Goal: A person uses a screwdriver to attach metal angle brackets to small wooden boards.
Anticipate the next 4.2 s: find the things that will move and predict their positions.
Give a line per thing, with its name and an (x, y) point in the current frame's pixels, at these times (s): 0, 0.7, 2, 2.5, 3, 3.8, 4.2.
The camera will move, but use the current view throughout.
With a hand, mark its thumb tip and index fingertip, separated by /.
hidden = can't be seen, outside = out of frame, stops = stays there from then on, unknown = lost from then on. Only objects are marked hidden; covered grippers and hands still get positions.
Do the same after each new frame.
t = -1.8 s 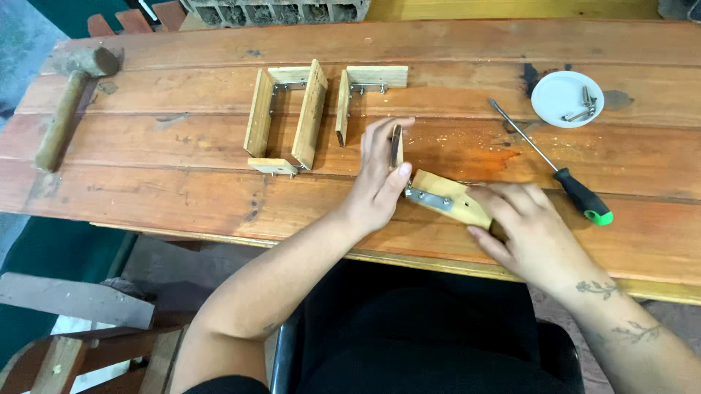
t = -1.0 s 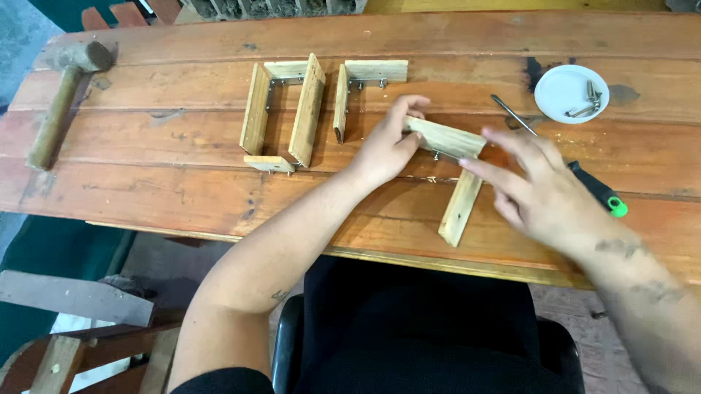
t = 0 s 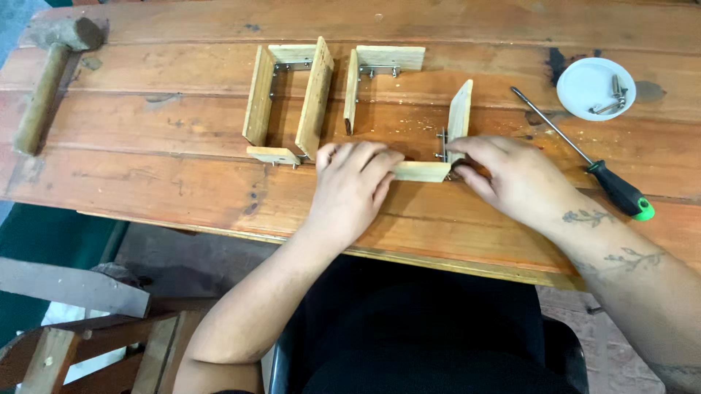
small pale wooden board: (460, 118) (427, 82) (429, 90) stops
small tan wooden board: (416, 172) (386, 136) (375, 136) stops
metal angle bracket: (445, 153) (416, 118) hidden hidden hidden hidden hidden
left hand: (389, 173)/(400, 159) (363, 134)/(370, 126) (376, 274)/(383, 280) (385, 270)/(397, 264) (547, 91)/(540, 67) (496, 92)/(493, 56) (516, 60)/(514, 24)
right hand: (458, 172)/(449, 148) (426, 136)/(414, 110) (483, 290)/(474, 289) (480, 289)/(471, 289) (505, 97)/(514, 45) (507, 86)/(500, 58) (551, 72)/(545, 29)

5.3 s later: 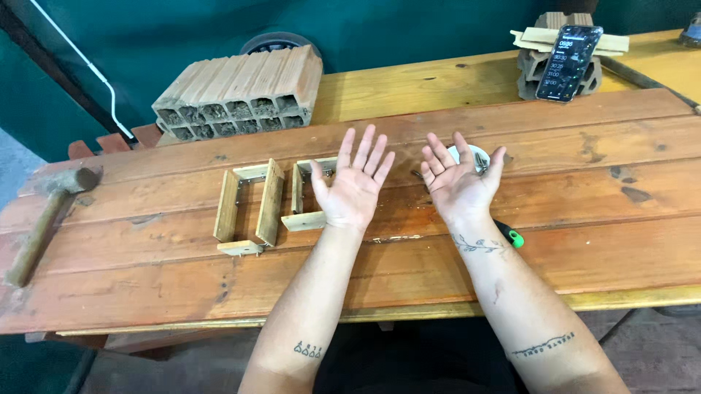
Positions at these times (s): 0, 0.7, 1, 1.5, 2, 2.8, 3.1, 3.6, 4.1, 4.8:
small pale wooden board: (346, 184) (346, 184) (346, 184) (346, 184) (372, 210) (399, 244) stops
small tan wooden board: (306, 221) (306, 221) (306, 221) (330, 221) (333, 239) (354, 227) (354, 221) (355, 223) stops
metal angle bracket: hidden hidden hidden (347, 200) (356, 229) (383, 237) (380, 234) stops
black and green screwdriver: (499, 227) (499, 227) (499, 227) (499, 227) (499, 227) (499, 227) (499, 227) (480, 218) (517, 206) (433, 170)
left hand: (305, 161)/(349, 130) (403, 205)/(398, 181) (401, 208)/(401, 168) (317, 232)/(320, 208) (313, 232)/(315, 229) (362, 248)/(336, 192) (367, 253)/(357, 196) (366, 254)/(371, 205) (374, 257)/(376, 213) (375, 265)/(373, 202)
right hand: (506, 150)/(456, 134) (405, 194)/(404, 166) (401, 193)/(401, 171) (368, 214)/(354, 183) (372, 231)/(376, 228) (392, 262)/(390, 258) (389, 262)/(388, 259) (497, 247)/(505, 223) (552, 197)/(564, 183) (452, 138)/(454, 122)

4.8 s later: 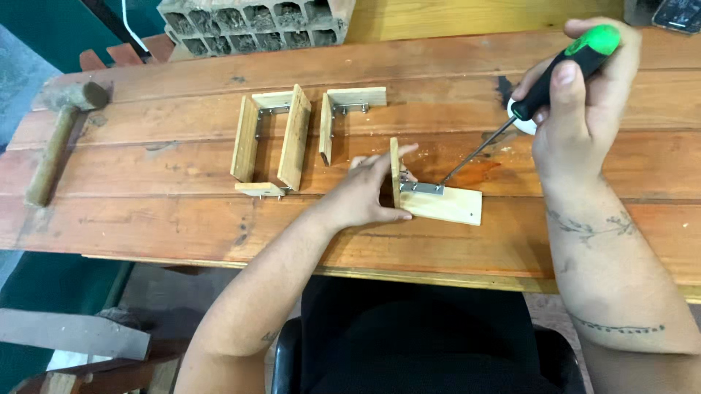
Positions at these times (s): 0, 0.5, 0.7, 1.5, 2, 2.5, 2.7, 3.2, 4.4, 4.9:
black and green screwdriver: (520, 113) (460, 102) (458, 103) (455, 113) (450, 102) (427, 111) (421, 122) (453, 106) (449, 96) (471, 87)
left hand: (410, 220)/(416, 147) (408, 220)/(413, 155) (406, 219)/(411, 157) (408, 219)/(410, 163) (408, 215)/(408, 160) stops
right hand: (568, 64)/(570, 38) (459, 72)/(452, 31) (458, 56)/(471, 6) (502, 39)/(466, 58) (486, 35)/(473, 2) (421, 83)/(443, 41) (432, 90)/(422, 57) (463, 57)/(501, 38) (477, 54)/(442, 32) (499, 49)/(492, 33)

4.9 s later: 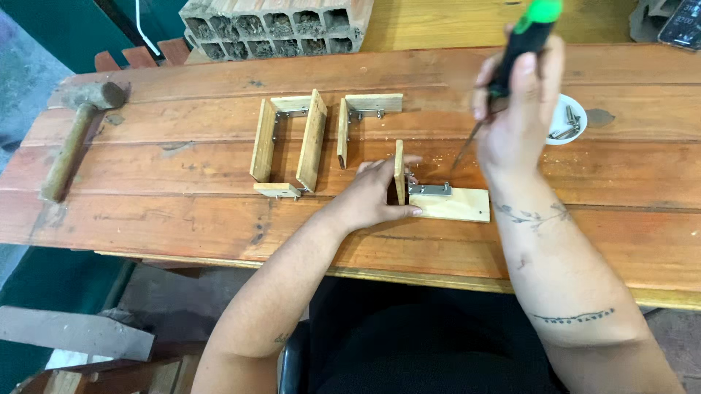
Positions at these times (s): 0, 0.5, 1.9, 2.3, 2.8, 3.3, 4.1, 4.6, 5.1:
black and green screwdriver: (496, 93) (471, 145) (471, 144) (471, 144) (471, 144) (473, 154) (452, 116) (466, 119) (445, 119)
small metal screw: (447, 185) (447, 185) (460, 162) (492, 134) hidden hidden hidden hidden hidden
left hand: (421, 216)/(421, 160) (418, 217)/(420, 164) (418, 219)/(419, 171) stops
right hand: (523, 59)/(515, 44) (455, 154)/(449, 133) (463, 170)/(456, 161) (502, 140)/(494, 137) (545, 91)/(540, 89) (449, 161)/(451, 140) (452, 105)/(467, 96) (459, 110)/(492, 100) (444, 111)/(458, 99)

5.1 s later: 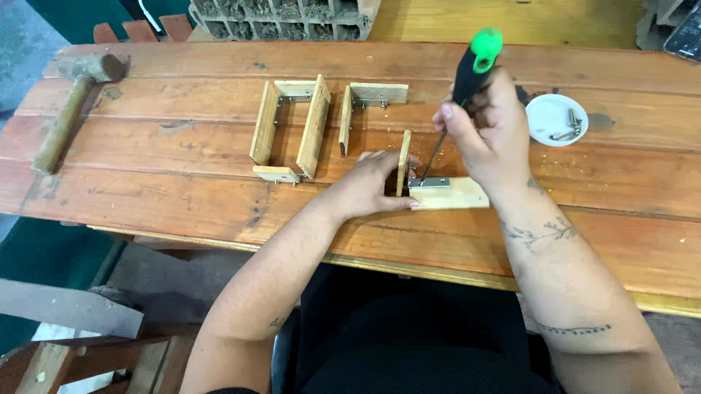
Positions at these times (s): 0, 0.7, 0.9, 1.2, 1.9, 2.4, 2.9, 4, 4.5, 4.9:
black and green screwdriver: (456, 107) (465, 123) (475, 118) (471, 118) (459, 104) (460, 115) (448, 120) (439, 110) (477, 88) (452, 145)
left hand: (417, 207)/(419, 166) (422, 212)/(420, 173) (415, 211)/(422, 171) (415, 217)/(423, 183) (413, 218)/(424, 182) (415, 216)/(423, 180) stops
right hand: (452, 102)/(468, 91) (441, 110)/(505, 34) (441, 93)/(521, 15) (451, 87)/(499, 27) (503, 42)/(472, 42) (528, 41)/(477, 31) (458, 79)/(481, 64) (447, 82)/(412, 58) (521, 52)/(474, 36) (442, 147)/(441, 137)

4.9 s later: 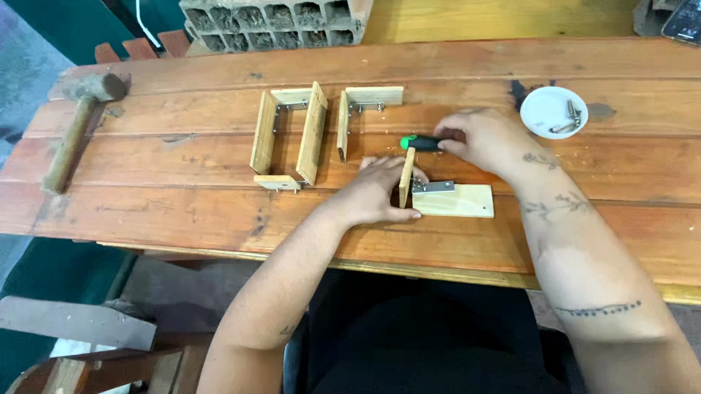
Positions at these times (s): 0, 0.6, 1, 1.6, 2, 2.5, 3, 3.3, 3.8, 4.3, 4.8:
small pale wooden board: (453, 200) (453, 200) (453, 200) (453, 200) (453, 200) (455, 198) (531, 138) (616, 127) (686, 156) (651, 145) (651, 145)
small tan wooden board: (406, 177) (404, 175) (405, 176) (398, 166) (391, 159) (372, 149) (383, 161) (395, 172) (388, 164) (390, 164) (411, 175)
metal angle bracket: (429, 187) (429, 187) (429, 187) (434, 191) (428, 180) (424, 158) (445, 177) (458, 193) (457, 182) (439, 154) (452, 162)
black and green screwdriver: (451, 144) (464, 155) stops
small metal screw: (425, 184) (426, 183) (429, 177) (492, 133) (558, 96) hidden hidden hidden hidden hidden hidden
left hand: (421, 223)/(423, 178) (419, 220)/(418, 178) (422, 221)/(419, 178) (423, 218)/(420, 170) (416, 204)/(406, 168) (413, 185)/(399, 158) (418, 207)/(406, 179) (424, 221)/(415, 194) (430, 213)/(424, 174) (428, 195)/(419, 153) (417, 200)/(421, 135)
right hand: (442, 147)/(440, 136) (426, 193)/(426, 181) (436, 182)/(433, 174) (495, 148)/(496, 138) (544, 96)/(558, 63) (456, 227)/(446, 169) (523, 167)/(552, 130) (595, 153)/(639, 139) (571, 151)/(598, 143) (427, 198)/(444, 131) (445, 201)/(471, 152)

